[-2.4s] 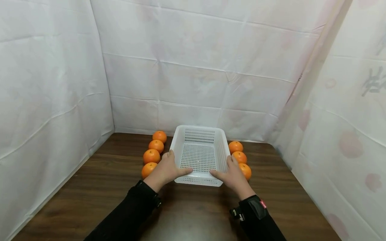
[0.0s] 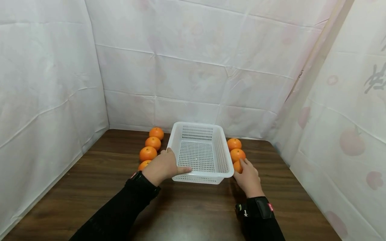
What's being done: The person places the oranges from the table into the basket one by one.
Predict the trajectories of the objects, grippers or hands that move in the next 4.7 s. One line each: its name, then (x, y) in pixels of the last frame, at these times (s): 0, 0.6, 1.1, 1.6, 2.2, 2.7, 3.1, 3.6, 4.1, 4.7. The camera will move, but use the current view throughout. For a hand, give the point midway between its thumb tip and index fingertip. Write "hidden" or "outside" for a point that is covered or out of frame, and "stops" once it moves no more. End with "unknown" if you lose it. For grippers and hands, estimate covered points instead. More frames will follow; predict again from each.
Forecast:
orange: (240, 167) (240, 168) (240, 169) (240, 168) (241, 166) (242, 162) (242, 162) (241, 156) (237, 149) (228, 143)
right hand: (236, 165) (237, 167) (237, 168) (237, 168) (241, 165) (242, 160) (242, 158) (242, 153) (237, 145) (228, 141)

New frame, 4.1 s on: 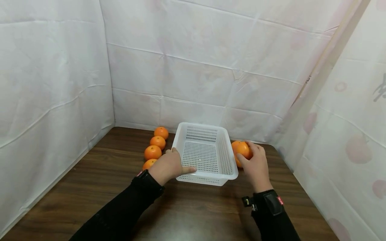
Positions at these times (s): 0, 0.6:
orange: (242, 151) (235, 146)
right hand: (242, 148) (233, 143)

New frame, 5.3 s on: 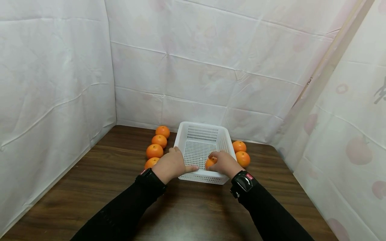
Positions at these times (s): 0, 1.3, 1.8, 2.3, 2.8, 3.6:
right hand: (207, 165) (209, 165) (210, 165) (210, 164) (211, 161) (224, 144)

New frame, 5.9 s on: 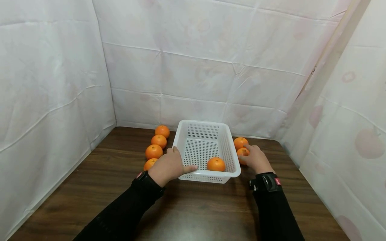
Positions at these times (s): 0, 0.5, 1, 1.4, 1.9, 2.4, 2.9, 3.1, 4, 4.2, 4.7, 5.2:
orange: (244, 156) (244, 156) (244, 156) (244, 156) (244, 156) (244, 156) (243, 160) (244, 163) (245, 159) (245, 157) (248, 149) (252, 140)
right hand: (243, 152) (244, 154) (246, 155) (247, 158) (247, 157) (247, 157) (243, 154) (240, 157) (239, 157) (241, 155) (244, 149) (249, 137)

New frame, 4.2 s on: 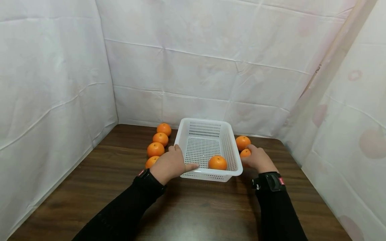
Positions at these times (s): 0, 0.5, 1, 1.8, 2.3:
orange: (247, 156) (250, 148) (254, 139) (250, 133) (243, 132)
right hand: (242, 154) (246, 148) (251, 136) (246, 129) (239, 130)

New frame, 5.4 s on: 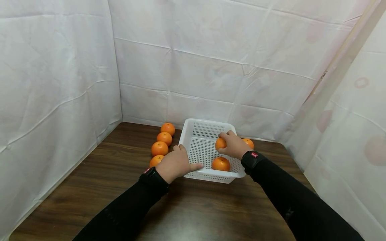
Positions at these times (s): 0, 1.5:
right hand: (218, 144) (215, 152)

